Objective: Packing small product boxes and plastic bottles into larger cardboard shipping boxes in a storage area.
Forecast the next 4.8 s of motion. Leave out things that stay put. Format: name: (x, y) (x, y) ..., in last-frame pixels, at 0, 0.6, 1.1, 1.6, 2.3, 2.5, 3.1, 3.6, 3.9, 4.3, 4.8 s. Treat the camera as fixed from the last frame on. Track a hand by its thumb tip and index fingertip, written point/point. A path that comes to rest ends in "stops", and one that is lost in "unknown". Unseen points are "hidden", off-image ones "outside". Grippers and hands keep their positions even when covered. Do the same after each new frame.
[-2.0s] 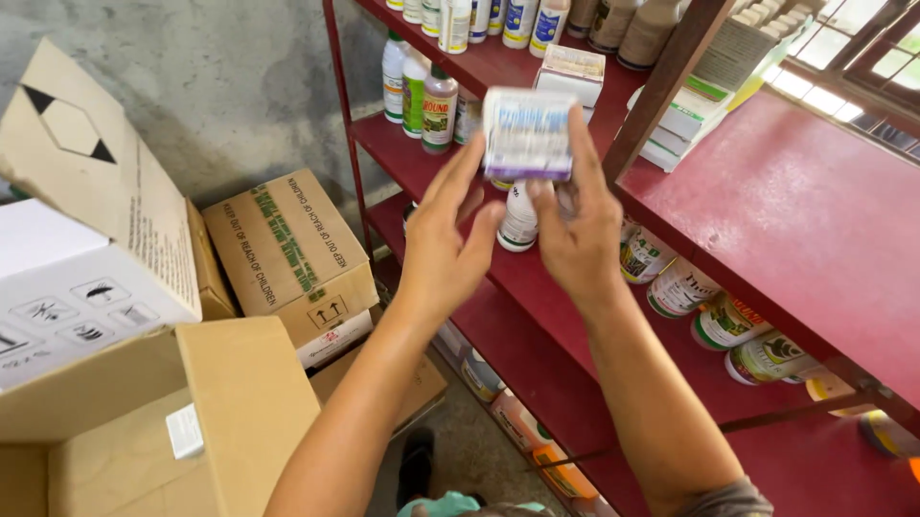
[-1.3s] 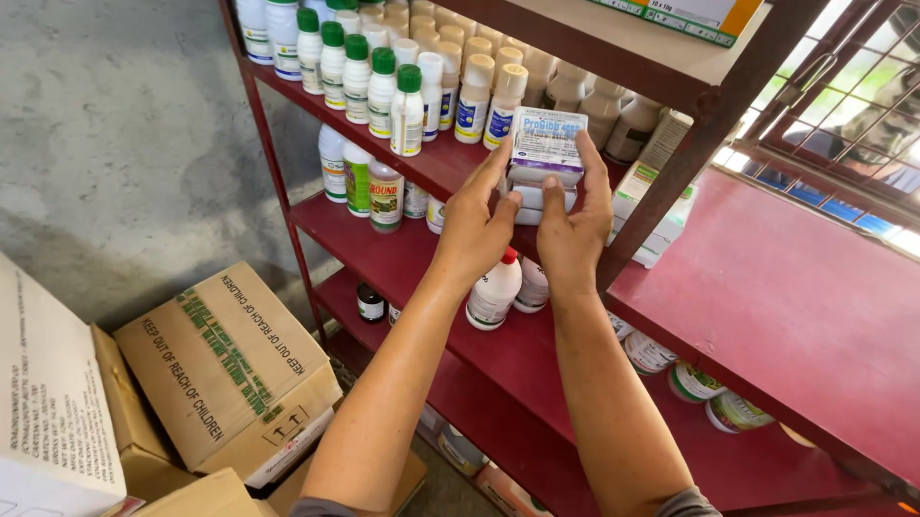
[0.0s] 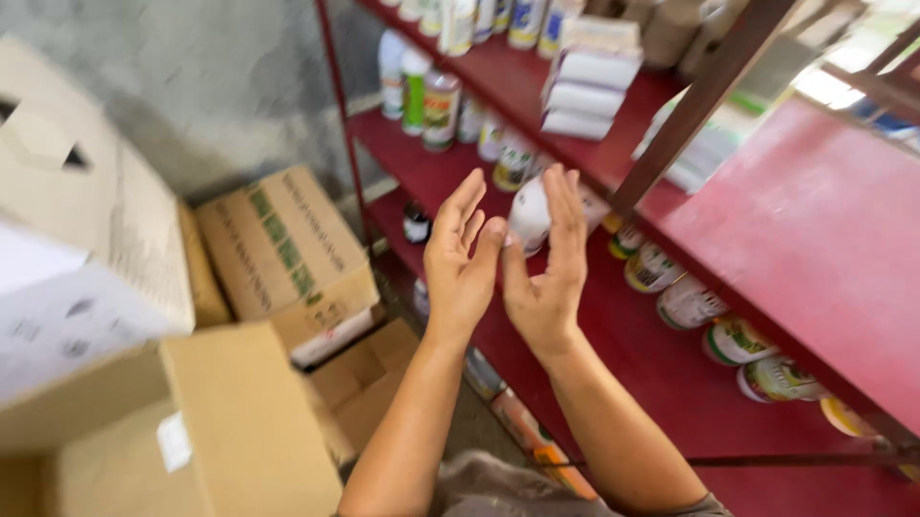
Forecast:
small white and purple ProGibb box: (174, 441) (174, 441) (174, 441) (174, 441) (132, 495) (118, 513) outside outside outside outside outside
left hand: (497, 222)/(473, 175) (464, 409)/(436, 363) outside/(146, 515) (27, 510)/(18, 474) (175, 505)/(225, 484) (113, 513)/(182, 475) outside outside outside outside outside
right hand: (515, 234)/(550, 177) (480, 419)/(501, 368) outside/(263, 484) (97, 501)/(128, 441) (134, 463)/(138, 424) (90, 511)/(105, 482) outside outside outside outside outside

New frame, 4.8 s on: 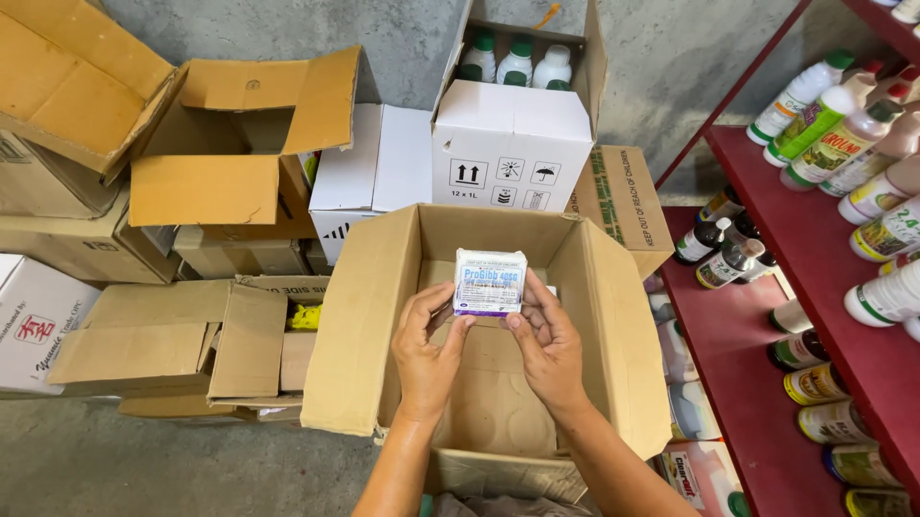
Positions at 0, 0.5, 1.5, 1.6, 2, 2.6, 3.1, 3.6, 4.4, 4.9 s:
small white and purple ProGibb box: (489, 283) (533, 270) (852, 263) (917, 253) outside outside hidden hidden hidden hidden
left hand: (470, 314)/(454, 288) (553, 329)/(531, 284) outside outside outside outside outside (908, 265)/(902, 224) (703, 321)/(694, 283) (557, 282)/(538, 258)
right hand: (512, 317)/(527, 272) (573, 333)/(606, 269) outside outside outside outside outside outside (736, 336)/(774, 278) (579, 265)/(590, 247)

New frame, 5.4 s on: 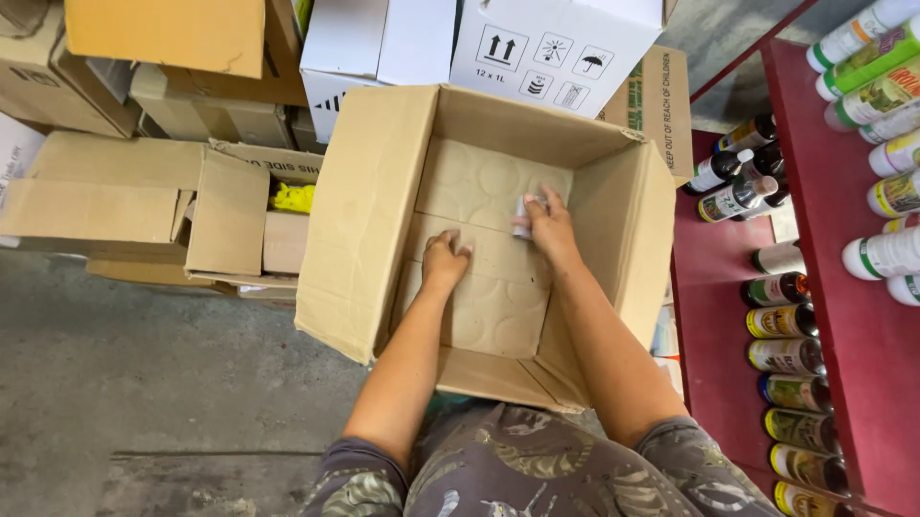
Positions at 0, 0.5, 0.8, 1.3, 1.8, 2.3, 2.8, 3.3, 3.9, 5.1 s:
small white and purple ProGibb box: (526, 215) (487, 233) (473, 257) (472, 238) (489, 209) (497, 236) (597, 280) (766, 304) outside outside
left hand: (468, 250)/(454, 234) (471, 245)/(459, 228) (456, 242)/(428, 216) (458, 251)/(448, 241) (469, 235)/(464, 217) (458, 264)/(453, 228) (560, 321)/(561, 264) (722, 337)/(746, 286) outside outside
right hand: (531, 201)/(545, 191) (518, 208)/(528, 206) (512, 222)/(523, 221) (511, 221)/(496, 218) (608, 201)/(589, 166) (587, 278)/(543, 236) (688, 340)/(637, 279) (868, 382)/(800, 308) outside outside

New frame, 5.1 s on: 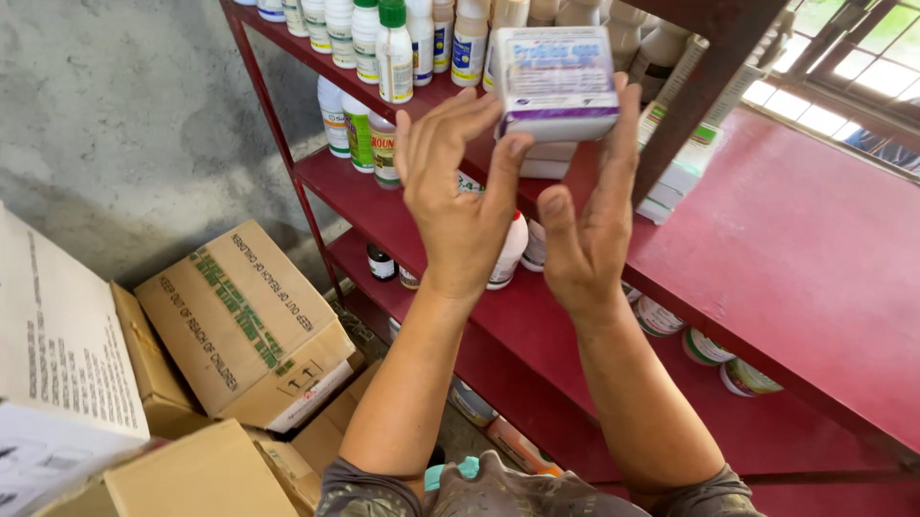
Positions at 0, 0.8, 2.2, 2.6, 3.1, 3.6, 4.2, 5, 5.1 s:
small white and purple ProGibb box: (555, 83) (506, 63) hidden hidden hidden hidden hidden hidden hidden
large brown cardboard box marked THIS SIDE UP: (180, 478) (180, 478) (180, 478) (180, 478) (180, 478) outside outside outside outside
left hand: (522, 137)/(496, 114) (500, 109)/(473, 58) (413, 308)/(384, 270) (325, 506)/(292, 457) outside outside outside outside outside
right hand: (555, 198)/(633, 106) (550, 162)/(624, 128) (449, 382)/(473, 296) outside/(337, 472) outside outside outside outside outside/(11, 509)

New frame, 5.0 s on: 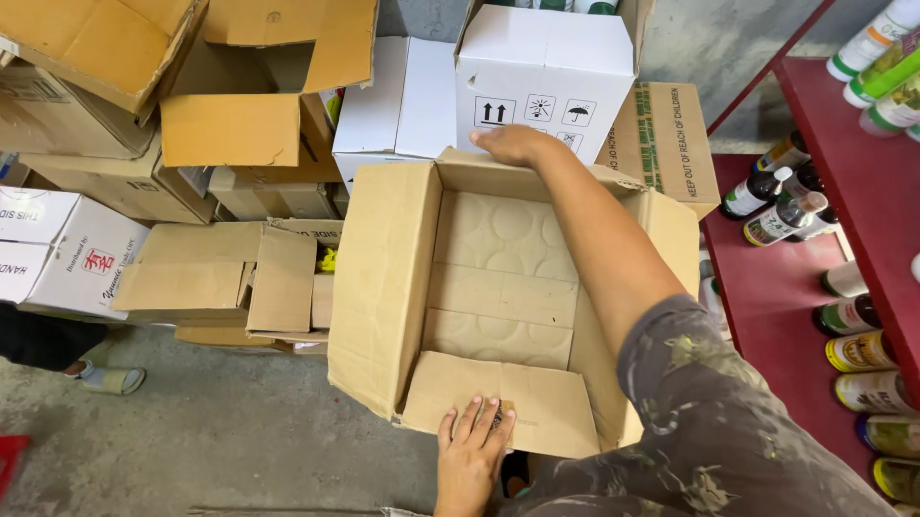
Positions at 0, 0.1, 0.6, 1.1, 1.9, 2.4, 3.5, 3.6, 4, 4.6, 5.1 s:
large brown cardboard box marked THIS SIDE UP: (506, 304) (506, 303) (506, 292) (498, 286) (503, 267) (506, 273) (478, 264) (476, 262) (482, 260) (509, 279) (507, 275)
left hand: (502, 443)/(508, 411) (501, 439)/(507, 409) (499, 435)/(503, 409) (503, 421)/(507, 393) (515, 378)/(510, 357) (512, 375)/(506, 353) (417, 381)/(403, 371) (411, 370)/(390, 357) (426, 371)/(372, 348) (415, 334)/(386, 303) (446, 355)/(406, 311)
right hand: (470, 136)/(487, 141) (471, 147)/(496, 159) (472, 136)/(500, 147) (491, 94)/(503, 70) (563, 363)/(551, 364) (616, 378)/(608, 368) (532, 354)/(538, 310) (535, 352)/(540, 311) (533, 350)/(538, 310) (587, 319)/(620, 281) (586, 311)/(592, 277)

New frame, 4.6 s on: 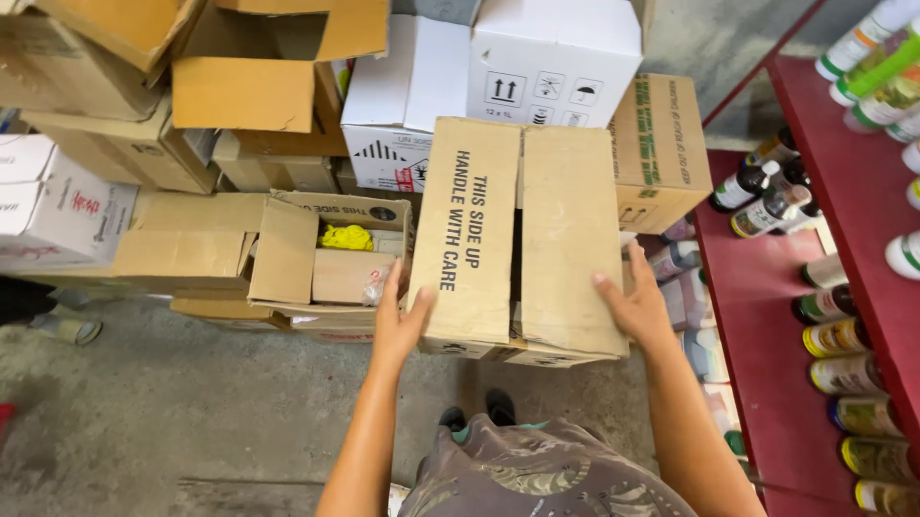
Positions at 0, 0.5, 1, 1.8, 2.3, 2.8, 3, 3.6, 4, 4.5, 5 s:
large brown cardboard box marked THIS SIDE UP: (520, 237) (520, 233) (492, 334) outside outside outside outside outside outside outside outside
left hand: (426, 288)/(396, 258) (458, 307)/(417, 265) (496, 460)/(414, 450) outside outside outside outside outside outside outside outside
right hand: (597, 278)/(630, 242) (598, 267)/(603, 237) (570, 321)/(545, 286) (481, 473)/(423, 440) outside outside outside outside outside outside outside

